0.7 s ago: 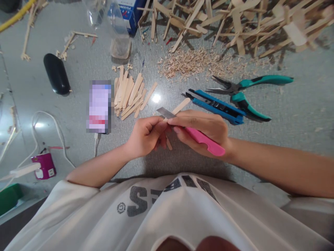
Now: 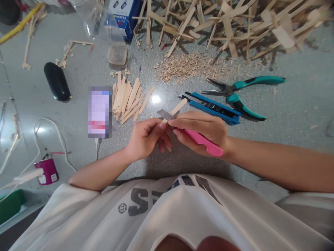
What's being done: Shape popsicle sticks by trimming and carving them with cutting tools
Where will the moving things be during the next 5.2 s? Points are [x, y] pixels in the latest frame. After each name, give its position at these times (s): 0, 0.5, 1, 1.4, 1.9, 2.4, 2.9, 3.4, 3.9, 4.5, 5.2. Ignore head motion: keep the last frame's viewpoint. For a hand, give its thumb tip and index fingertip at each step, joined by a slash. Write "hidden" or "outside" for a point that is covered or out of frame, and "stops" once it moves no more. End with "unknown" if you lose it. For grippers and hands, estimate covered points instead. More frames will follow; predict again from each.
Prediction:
pink-handled folding knife: [193, 135] [207, 132] [179, 130] [181, 132] [183, 133] [177, 141] [177, 133] [176, 136] [185, 138] [182, 135] [183, 142]
wooden popsicle stick: [172, 114] [161, 112] [152, 109] [153, 107] [159, 110] [162, 123] [165, 116] [159, 122] [158, 117] [163, 120] [165, 120]
left hand: [171, 122]/[168, 134] [162, 116]/[164, 127] [146, 113]/[154, 121] [150, 110]/[152, 115] [158, 116]/[159, 120] [163, 121]/[153, 123] [166, 125]/[157, 123] [172, 134]/[155, 103] [155, 114]/[148, 118] [164, 121]/[159, 122] [169, 123]/[160, 126]
right hand: [176, 131]/[165, 128] [188, 126]/[182, 125] [183, 127]/[166, 119] [178, 123]/[171, 123] [172, 123]/[174, 111] [163, 121]/[171, 122] [170, 117]/[171, 119] [165, 126]/[163, 132] [179, 120]/[180, 124] [170, 118]/[177, 120] [164, 123]/[175, 125]

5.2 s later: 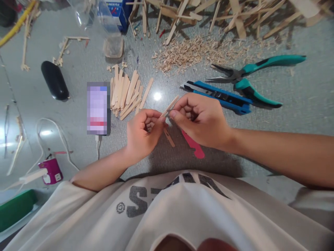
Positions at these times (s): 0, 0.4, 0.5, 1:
pink-handled folding knife: [186, 135] [186, 139] [185, 141] [186, 145]

